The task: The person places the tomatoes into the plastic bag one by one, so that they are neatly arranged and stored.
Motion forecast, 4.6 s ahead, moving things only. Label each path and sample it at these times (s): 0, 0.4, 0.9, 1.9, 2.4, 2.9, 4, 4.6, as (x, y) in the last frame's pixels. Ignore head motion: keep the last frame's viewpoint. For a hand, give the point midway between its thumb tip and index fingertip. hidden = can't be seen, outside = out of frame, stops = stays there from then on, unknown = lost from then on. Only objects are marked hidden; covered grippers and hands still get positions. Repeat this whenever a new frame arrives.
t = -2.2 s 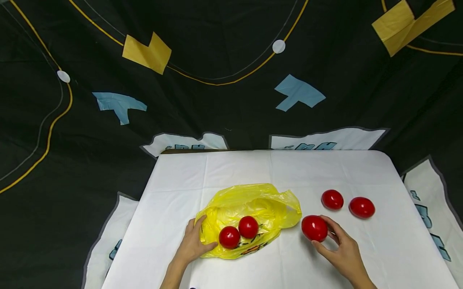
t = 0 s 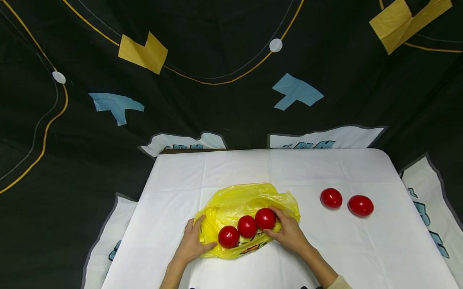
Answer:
right hand: (260, 218) (261, 218) (262, 220) (262, 220) (262, 221) (266, 219) (293, 220) (333, 218)

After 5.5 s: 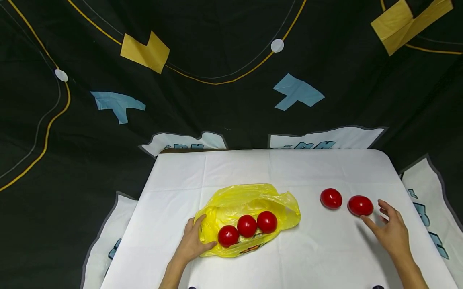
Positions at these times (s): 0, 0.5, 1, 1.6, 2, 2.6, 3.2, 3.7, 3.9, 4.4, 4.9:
red tomato: (360, 206) (360, 206) (360, 206) (361, 206) (360, 208) (361, 215) (361, 218) (359, 219) (358, 219) (355, 218) (346, 220)
right hand: (363, 207) (360, 208) (357, 206) (356, 205) (356, 207) (357, 212) (356, 216) (354, 217) (352, 216) (348, 216) (339, 218)

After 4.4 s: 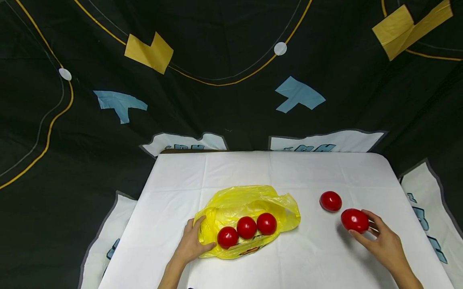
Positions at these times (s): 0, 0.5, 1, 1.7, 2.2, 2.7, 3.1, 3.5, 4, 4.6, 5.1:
red tomato: (354, 221) (346, 222) (337, 221) (313, 214) (292, 212) (277, 214) (269, 215) (260, 215) (252, 216) (245, 217) (235, 216)
right hand: (348, 219) (339, 220) (331, 218) (306, 213) (286, 211) (271, 212) (263, 213) (254, 213) (246, 215) (239, 216) (230, 215)

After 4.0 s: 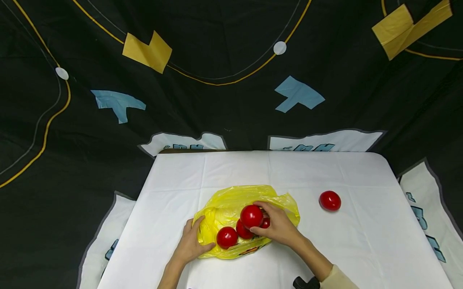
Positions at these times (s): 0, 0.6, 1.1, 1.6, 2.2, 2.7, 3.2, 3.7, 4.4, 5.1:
red tomato: (252, 216) (245, 217) (235, 216) (231, 216) stops
right hand: (245, 215) (239, 216) (229, 215) (225, 214) (223, 212) (225, 213) (227, 213) (228, 216) (255, 211) (308, 207)

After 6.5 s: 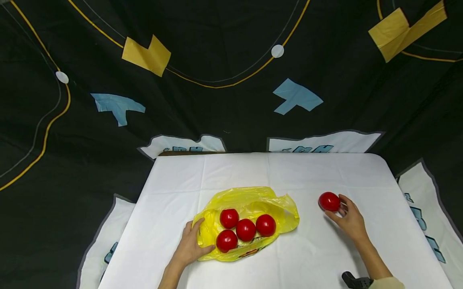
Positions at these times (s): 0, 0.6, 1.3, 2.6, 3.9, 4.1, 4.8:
red tomato: (329, 202) (330, 203) (331, 204) (327, 206) (286, 204) (277, 206) (261, 210)
right hand: (326, 203) (326, 203) (326, 204) (321, 205) (281, 204) (272, 206) (256, 210)

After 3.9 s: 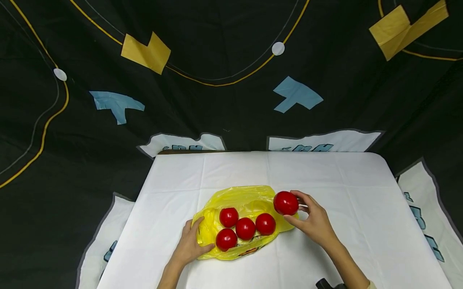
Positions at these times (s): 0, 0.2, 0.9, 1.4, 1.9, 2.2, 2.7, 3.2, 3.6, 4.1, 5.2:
red tomato: (286, 203) (277, 205) (261, 209) (256, 210) (250, 212) stops
right hand: (280, 203) (272, 205) (256, 209) (250, 210) (245, 211) (244, 210) (244, 208) (247, 207) stops

